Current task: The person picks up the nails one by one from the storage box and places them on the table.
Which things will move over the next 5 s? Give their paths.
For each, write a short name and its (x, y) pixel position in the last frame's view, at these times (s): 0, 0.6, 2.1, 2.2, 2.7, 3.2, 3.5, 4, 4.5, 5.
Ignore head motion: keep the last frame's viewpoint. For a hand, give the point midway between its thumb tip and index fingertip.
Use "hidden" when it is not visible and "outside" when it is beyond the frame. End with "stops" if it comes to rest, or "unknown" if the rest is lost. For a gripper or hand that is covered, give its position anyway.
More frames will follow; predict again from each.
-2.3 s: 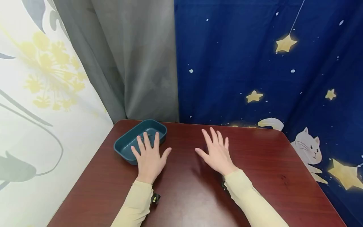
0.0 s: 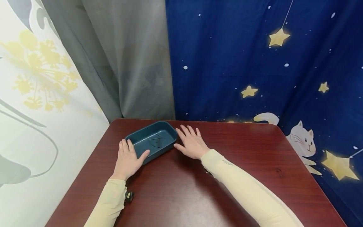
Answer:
teal plastic storage box: (151, 142) (161, 145) (174, 150) (176, 150) (183, 152) (191, 155) (193, 156) stops
left hand: (134, 146) (143, 149) (156, 151) (157, 151) (164, 152) (172, 156) (175, 156) stops

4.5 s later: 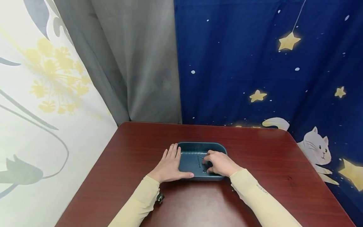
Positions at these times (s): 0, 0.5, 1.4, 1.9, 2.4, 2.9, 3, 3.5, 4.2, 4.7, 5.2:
thin steel nail: hidden hidden (204, 158) (214, 150) (229, 146) (248, 153) (250, 155) (256, 163) (257, 166) (257, 167) hidden
right hand: (201, 169) (203, 169) (203, 161) (214, 153) (230, 148) (249, 156) (251, 158) (257, 167) (258, 170) (257, 171) (248, 159)

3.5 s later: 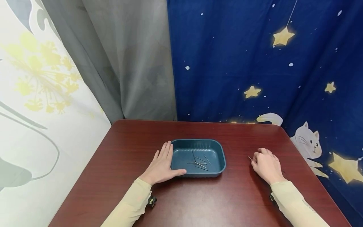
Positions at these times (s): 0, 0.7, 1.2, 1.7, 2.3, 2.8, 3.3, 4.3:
right hand: (252, 163) (252, 166) (252, 166) (243, 155) (221, 148) (206, 149) (198, 157) (199, 163)

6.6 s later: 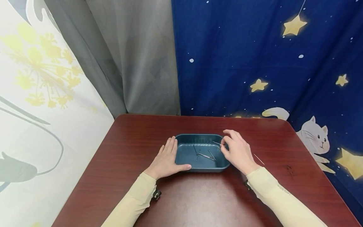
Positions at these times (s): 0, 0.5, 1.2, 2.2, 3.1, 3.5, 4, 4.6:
thin steel nail: (217, 143) (232, 139) (250, 149) (256, 157) (257, 157) (259, 159) stops
right hand: (219, 146) (235, 143) (252, 153) (258, 165) (258, 164) (253, 158) (241, 150) (218, 146)

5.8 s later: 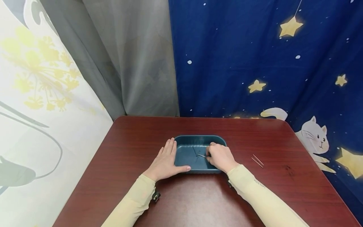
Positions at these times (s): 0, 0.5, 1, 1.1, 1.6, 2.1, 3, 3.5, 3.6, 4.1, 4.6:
thin steel nail: hidden (203, 156) (203, 155) (203, 154) (202, 152) (206, 148) (226, 141) (235, 142) (237, 144) (242, 150) (242, 157)
right hand: (204, 158) (206, 158) (205, 158) (205, 158) (203, 155) (207, 151) (227, 146) (238, 148) (239, 150) (243, 156) (244, 162)

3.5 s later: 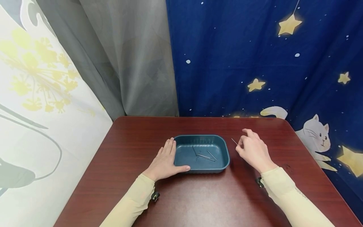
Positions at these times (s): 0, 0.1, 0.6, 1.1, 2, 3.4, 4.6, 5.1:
thin steel nail: (235, 142) (236, 143) (242, 149) (242, 156) (245, 161) hidden hidden (248, 164)
right hand: (238, 148) (239, 149) (243, 155) (244, 161) (246, 166) (238, 151) (213, 147) (207, 153)

